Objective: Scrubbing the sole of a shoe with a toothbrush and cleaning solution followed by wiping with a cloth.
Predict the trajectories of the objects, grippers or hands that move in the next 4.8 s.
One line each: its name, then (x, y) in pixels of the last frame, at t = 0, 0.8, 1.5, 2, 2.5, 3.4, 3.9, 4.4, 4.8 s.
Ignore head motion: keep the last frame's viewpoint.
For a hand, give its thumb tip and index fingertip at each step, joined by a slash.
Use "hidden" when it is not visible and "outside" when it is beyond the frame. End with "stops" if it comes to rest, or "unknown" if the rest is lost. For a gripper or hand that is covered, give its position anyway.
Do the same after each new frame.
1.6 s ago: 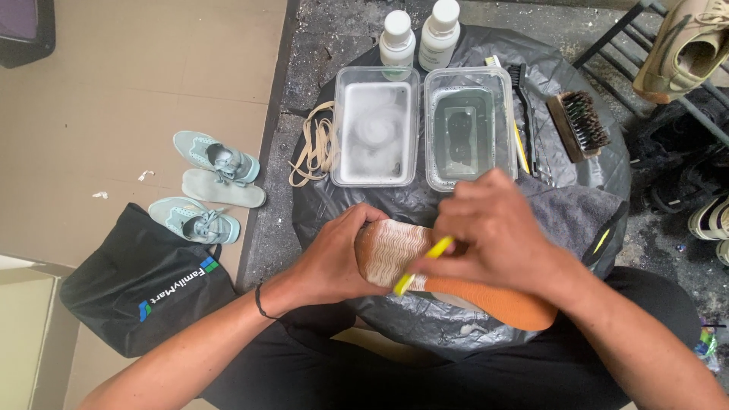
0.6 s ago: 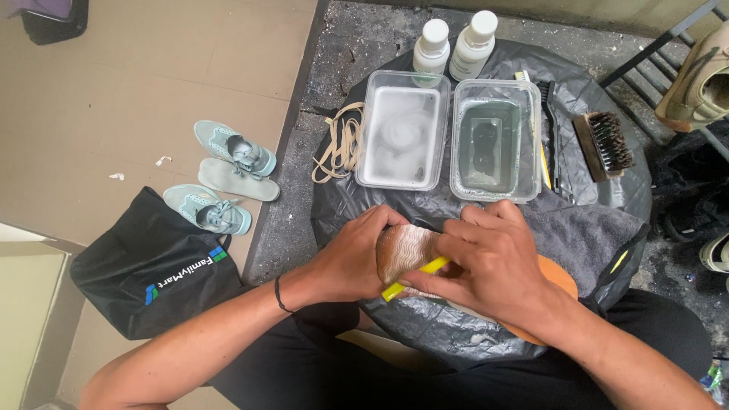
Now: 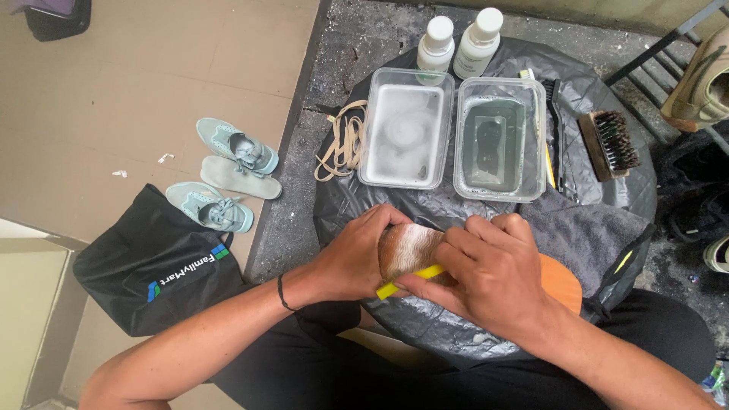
yellow toothbrush: (431, 272) (463, 213) (468, 218) (454, 258) (477, 239) (519, 224) (502, 272) (525, 230) (512, 272)
right hand: (402, 275)/(454, 266) (429, 216)/(473, 218) (431, 225)/(484, 222) (419, 274)/(469, 269) (445, 250)/(492, 246) (483, 226)/(534, 230) (469, 285)/(521, 272) (489, 236)/(536, 237) (476, 289)/(520, 275)

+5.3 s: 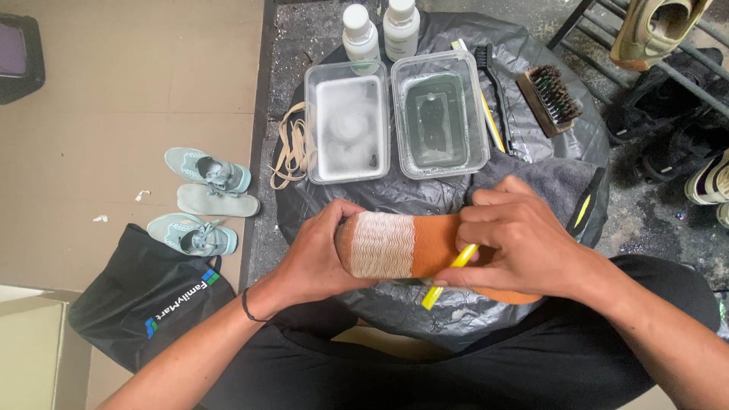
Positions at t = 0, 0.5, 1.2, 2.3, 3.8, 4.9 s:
shoe with orange sole: (441, 251) (443, 256) (439, 266) stops
yellow toothbrush: (461, 259) (451, 206) (419, 247) (411, 195) (395, 222) (415, 224)
right hand: (437, 283)/(479, 255) (417, 229)/(460, 213) (391, 269)/(437, 241) (380, 207)/(431, 195) (361, 243)/(417, 230) (383, 243)/(432, 230)

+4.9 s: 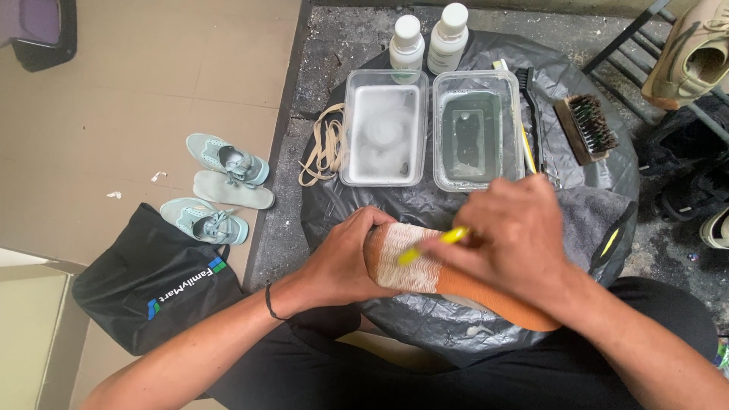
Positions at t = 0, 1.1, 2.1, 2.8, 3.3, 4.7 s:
yellow toothbrush: (452, 236) (470, 243) (498, 217) (497, 214) (473, 253) (472, 212)
right hand: (418, 252)/(467, 244) (435, 260)/(479, 249) (463, 234)/(505, 223) (460, 230)/(506, 217) (443, 276)/(486, 256) (436, 226)/(482, 215)

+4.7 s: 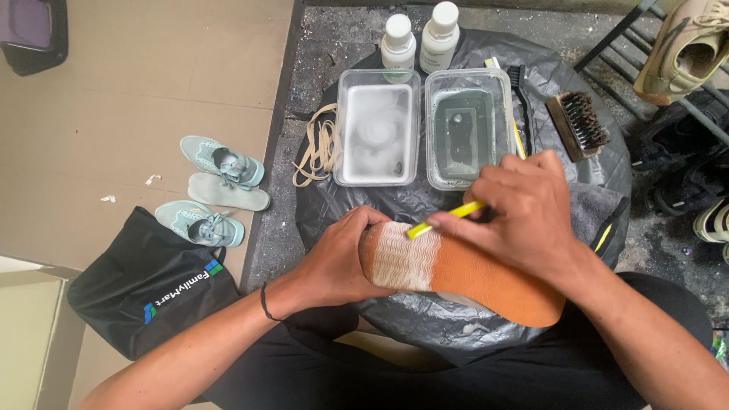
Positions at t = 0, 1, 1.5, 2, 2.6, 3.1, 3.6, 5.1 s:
yellow toothbrush: (464, 211) (436, 225) (426, 227) (411, 261) (423, 256) (453, 216) (444, 265) (476, 248)
right hand: (429, 225)/(474, 213) (404, 241)/(452, 229) (395, 246)/(443, 234) (377, 276)/(427, 260) (387, 270)/(431, 259) (420, 226)/(473, 221) (410, 281)/(459, 261) (444, 270)/(486, 252)

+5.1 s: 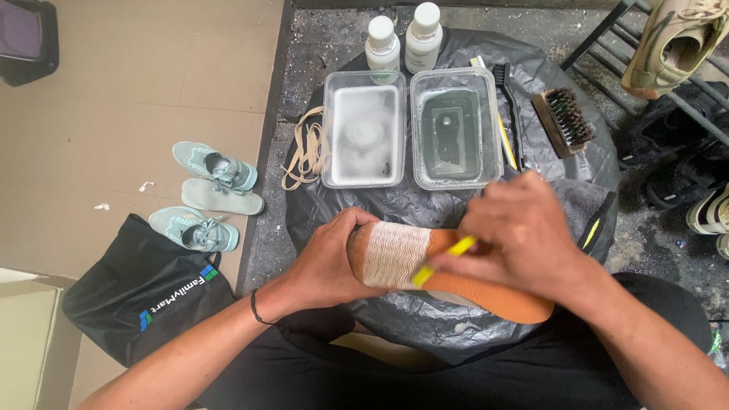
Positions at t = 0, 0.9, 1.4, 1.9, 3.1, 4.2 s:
yellow toothbrush: (460, 247) (473, 197) (403, 135) (388, 133) (435, 96) (455, 128)
left hand: (390, 290)/(377, 230) (390, 294)/(376, 233) (385, 303)/(375, 225) (375, 309)/(372, 221) (371, 318)/(372, 225) (381, 314)/(384, 225)
right hand: (429, 270)/(471, 252) (440, 207)/(490, 197) (404, 139)/(404, 133) (386, 137)/(383, 130) (437, 101)/(432, 97) (452, 139)/(451, 123)

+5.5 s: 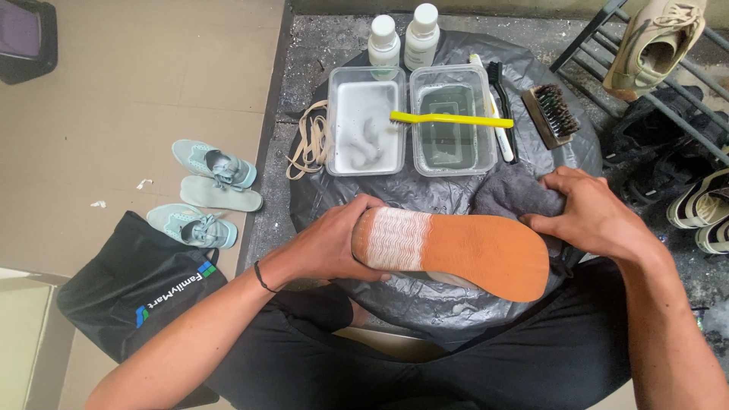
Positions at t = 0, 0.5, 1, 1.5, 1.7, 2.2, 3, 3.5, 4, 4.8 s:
gray cloth: (518, 196) (541, 203) (390, 219) (385, 231) (379, 243) (379, 279) (408, 223) (389, 265) (428, 234) (421, 284)
left hand: (386, 281)/(385, 216) (385, 282)/(382, 216) (388, 276)/(384, 213) (378, 277)/(381, 213) (383, 277)/(387, 213) (375, 261)/(385, 220) (392, 285)/(385, 212) (384, 276)/(388, 218) (386, 284)/(390, 217) (393, 280)/(390, 215)
right hand: (529, 222)/(536, 195) (550, 224)/(543, 196) (371, 237)/(377, 193) (375, 242)/(374, 223) (372, 253)/(367, 237) (370, 292)/(362, 275) (400, 234)/(393, 203) (388, 271)/(375, 252) (421, 242)/(413, 212) (414, 286)/(394, 261)

